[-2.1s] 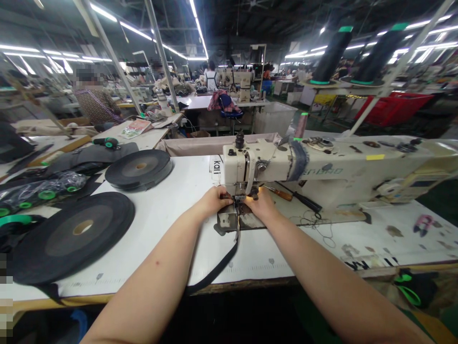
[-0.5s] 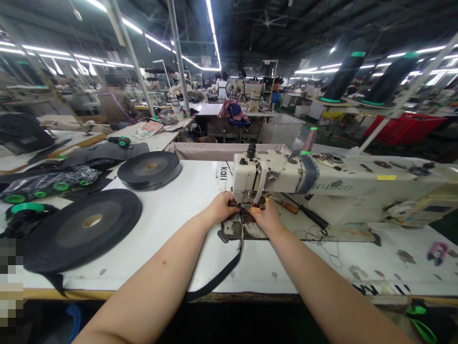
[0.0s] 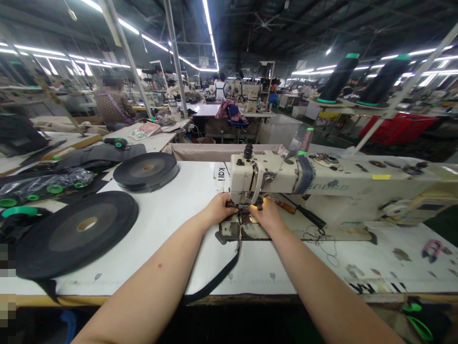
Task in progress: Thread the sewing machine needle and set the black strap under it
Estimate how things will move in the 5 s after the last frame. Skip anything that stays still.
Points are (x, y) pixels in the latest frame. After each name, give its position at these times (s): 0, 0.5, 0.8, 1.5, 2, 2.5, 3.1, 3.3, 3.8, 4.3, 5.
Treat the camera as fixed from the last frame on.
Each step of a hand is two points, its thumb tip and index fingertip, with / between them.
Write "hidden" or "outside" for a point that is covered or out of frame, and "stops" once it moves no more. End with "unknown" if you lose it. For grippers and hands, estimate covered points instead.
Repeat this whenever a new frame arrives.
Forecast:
left hand: (236, 211)/(239, 208) (236, 212)/(239, 209) (236, 212)/(238, 209) (246, 213)/(241, 208) (249, 214)/(242, 209) (247, 215)/(239, 212) (247, 214)/(241, 211) (247, 214)/(239, 215) stops
right hand: (249, 205)/(251, 210) (252, 206)/(253, 210) (251, 205)/(252, 210) (247, 204)/(245, 199) stops

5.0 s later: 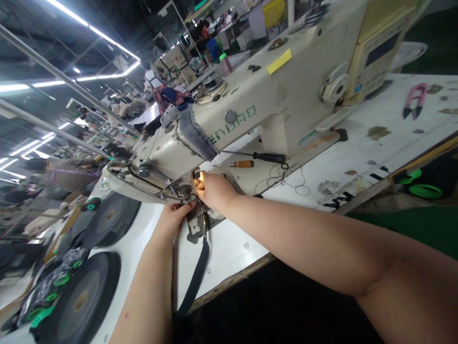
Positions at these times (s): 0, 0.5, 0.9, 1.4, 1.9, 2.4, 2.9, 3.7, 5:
left hand: (196, 202)/(195, 196) (197, 202)/(195, 196) (197, 203)/(196, 200) (193, 206)/(195, 199) (188, 208)/(193, 202) stops
right hand: (198, 190)/(196, 186) (199, 191)/(196, 187) (196, 192)/(195, 193) (198, 191)/(196, 195) (201, 188)/(201, 195) stops

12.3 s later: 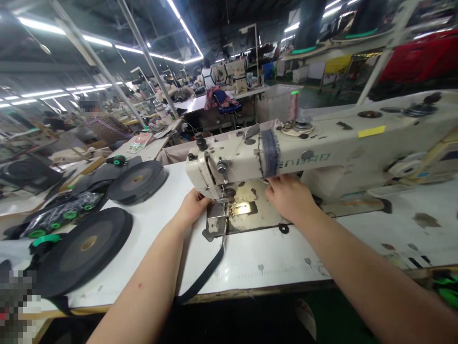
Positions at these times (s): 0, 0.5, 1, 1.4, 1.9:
orange-handled screwdriver: (265, 189) (261, 189) (264, 195) (259, 193) (251, 194)
left hand: (210, 198)/(215, 195) (214, 213)/(215, 209) (214, 213)/(212, 216) (215, 214)/(211, 220) (218, 210)/(215, 208)
right hand: (270, 185)/(271, 183) (261, 189)/(255, 184) (254, 193)/(249, 190) (251, 194)/(245, 188) (251, 198)/(244, 194)

